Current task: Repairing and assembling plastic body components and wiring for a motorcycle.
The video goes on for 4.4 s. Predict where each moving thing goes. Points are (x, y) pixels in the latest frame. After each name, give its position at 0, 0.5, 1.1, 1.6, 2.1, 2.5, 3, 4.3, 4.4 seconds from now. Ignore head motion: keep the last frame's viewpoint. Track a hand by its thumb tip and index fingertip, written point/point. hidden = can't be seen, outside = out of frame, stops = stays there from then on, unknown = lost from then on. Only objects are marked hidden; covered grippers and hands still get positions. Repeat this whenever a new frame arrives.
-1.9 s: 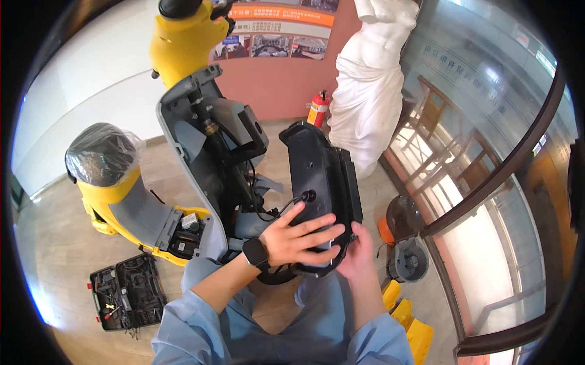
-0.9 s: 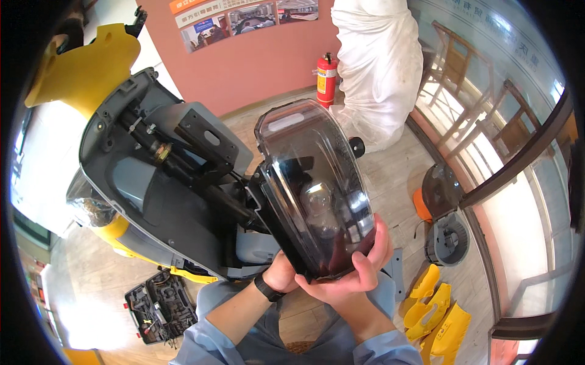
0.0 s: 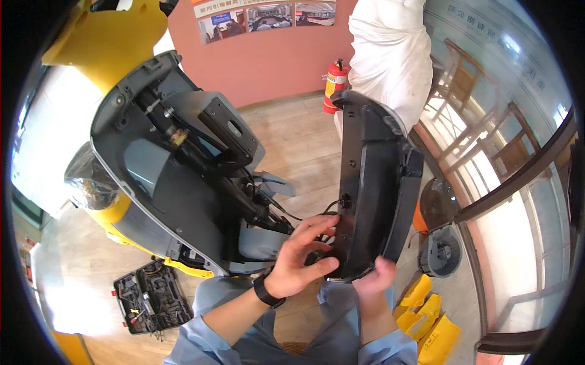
black headlight assembly with clear lens: (375, 187) (358, 188) (347, 190) (348, 193) (353, 194) (358, 199) (356, 202) (374, 192) (374, 192)
black wiring cable with connector: (279, 208) (307, 223) (296, 226) (305, 226) (277, 203) stops
left hand: (337, 266)/(336, 219) (314, 225)/(307, 211) (307, 222)/(302, 215) (319, 232)/(310, 217) (324, 258)/(321, 244) (317, 264)/(322, 249) (317, 268)/(322, 248) (334, 277)/(335, 261) (334, 277)/(335, 261)
right hand: (380, 259)/(384, 215) (400, 242)/(366, 218) (385, 243)/(352, 218) (389, 225)/(346, 211) (388, 231)/(350, 209) (377, 222)/(358, 207) (380, 221)/(365, 205) (362, 245)/(395, 213) (362, 246)/(396, 213)

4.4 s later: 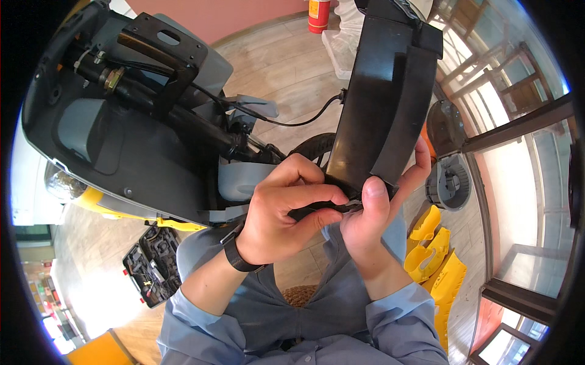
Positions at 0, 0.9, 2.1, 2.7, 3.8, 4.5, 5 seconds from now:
black headlight assembly with clear lens: (386, 100) (313, 94) (351, 123) (297, 162) (280, 162) (269, 147) (264, 159)
left hand: (339, 221)/(339, 200) (290, 190)/(287, 153) (232, 115)/(181, 68) (252, 144)/(205, 98) (230, 163)/(184, 134) (241, 171)/(143, 108) (219, 183)/(172, 93)
right hand: (377, 178)/(415, 132) (299, 199)/(352, 184) (398, 219)/(399, 135) (370, 243)/(373, 153) (355, 267)/(386, 177) (358, 263)/(394, 170) (367, 260)/(375, 167)

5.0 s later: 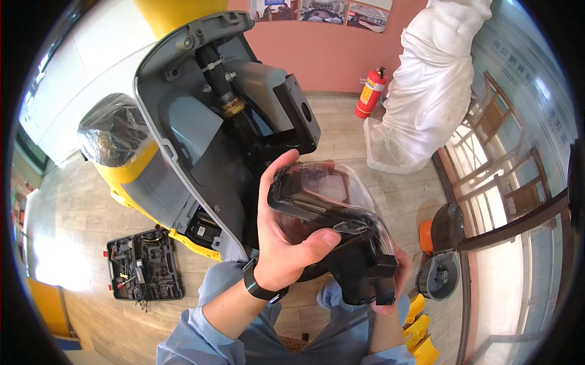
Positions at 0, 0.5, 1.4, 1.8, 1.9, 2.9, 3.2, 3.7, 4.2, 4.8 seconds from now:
black headlight assembly with clear lens: (340, 226) (343, 226) (368, 248) (356, 235) (355, 235) (356, 239) (362, 242) (371, 233) (397, 206) (413, 201)
black wiring cable with connector: hidden hidden hidden hidden hidden hidden hidden hidden (336, 239) (318, 199)
left hand: (337, 235)/(297, 155) (331, 250)/(305, 159) (321, 197)/(312, 168) (330, 235)/(296, 180) (337, 266)/(293, 192) (337, 293)/(311, 242) (340, 301)/(298, 205) (341, 260)/(309, 169) (347, 248)/(347, 229) (307, 178)/(316, 177)
right hand: (376, 311)/(397, 248) (384, 296)/(404, 231) (381, 301)/(383, 249) (384, 296)/(386, 239) (385, 284)/(385, 232) (369, 295)/(389, 243) (380, 289)/(397, 238) (411, 264)/(405, 231) (421, 249)/(398, 220) (434, 240)/(404, 206)

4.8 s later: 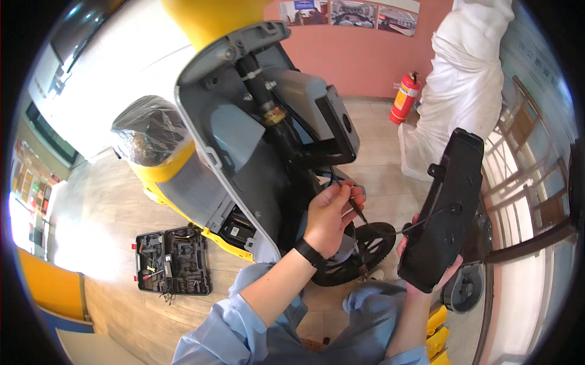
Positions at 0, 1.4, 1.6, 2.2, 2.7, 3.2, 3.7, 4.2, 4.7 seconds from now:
black headlight assembly with clear lens: (445, 212) (430, 202) (426, 196) (427, 198) (422, 200) (417, 201) (407, 200) (408, 203) (413, 204)
black wiring cable with connector: (355, 206) (351, 199) (338, 197) (333, 204) (344, 205) (347, 202) (347, 208) (360, 196) (361, 202)
left hand: (345, 186)/(354, 185) (351, 180)/(355, 179) (344, 192)/(348, 188) (332, 196)/(333, 189) (336, 201)/(348, 188) (339, 192)/(349, 203) (340, 188)/(365, 193) (353, 199)/(366, 201) (362, 205)/(368, 204)
right hand: (462, 253)/(437, 217) (449, 243)/(430, 210) (445, 239)/(427, 209) (444, 246)/(427, 219) (440, 244)/(424, 218) (436, 248)/(417, 220) (425, 256)/(409, 226) (429, 246)/(407, 221) (433, 244)/(415, 218)

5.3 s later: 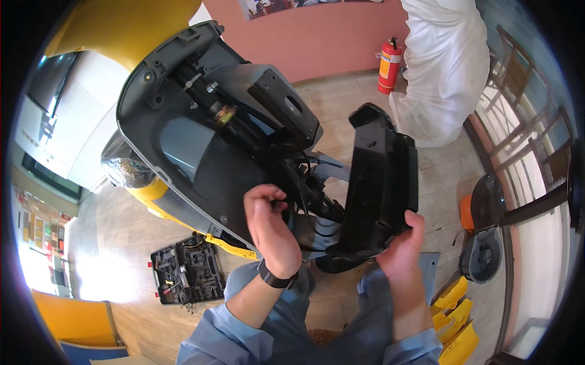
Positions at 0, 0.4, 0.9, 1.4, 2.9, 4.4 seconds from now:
black headlight assembly with clear lens: (379, 187) (386, 176) (407, 173) (415, 168) (431, 194) (421, 184)
black wiring cable with connector: (303, 196) (303, 196) (303, 196) (303, 196) (325, 190) (327, 178)
left hand: (263, 200)/(275, 190) (283, 268)/(290, 262) (322, 250)/(329, 216) (320, 250)/(328, 217) (307, 162)/(320, 148) (323, 177)/(340, 191)
right hand: (412, 211)/(386, 194) (420, 197)/(389, 178) (436, 188)/(406, 164) (439, 184)/(409, 164) (455, 242)/(436, 213) (447, 231)/(422, 205)

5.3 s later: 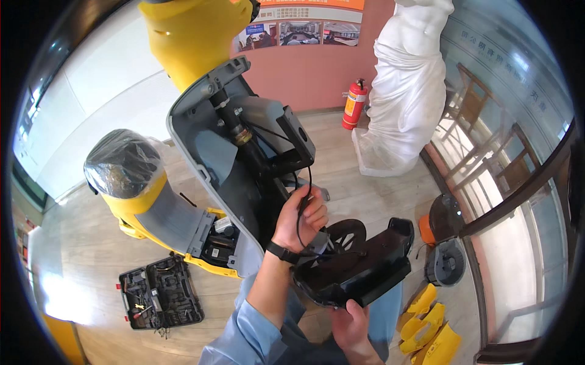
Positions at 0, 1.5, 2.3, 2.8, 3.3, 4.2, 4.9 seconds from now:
black headlight assembly with clear lens: (358, 269) (330, 284) stops
black wiring cable with connector: (303, 205) (323, 206) (325, 202) (326, 199) (328, 199) (331, 209) (312, 184)
left hand: (307, 184)/(318, 195) (313, 187)/(332, 184) (320, 187)/(328, 189) (319, 187)/(327, 186) (315, 186)/(330, 187) (309, 191)/(322, 195) (301, 176)/(314, 180)
right hand: (350, 303)/(361, 276) (329, 201)/(317, 216) (327, 203)/(325, 204) (329, 202)/(326, 211) (333, 202)/(332, 223) (333, 216)/(326, 237) (337, 249)/(333, 270)

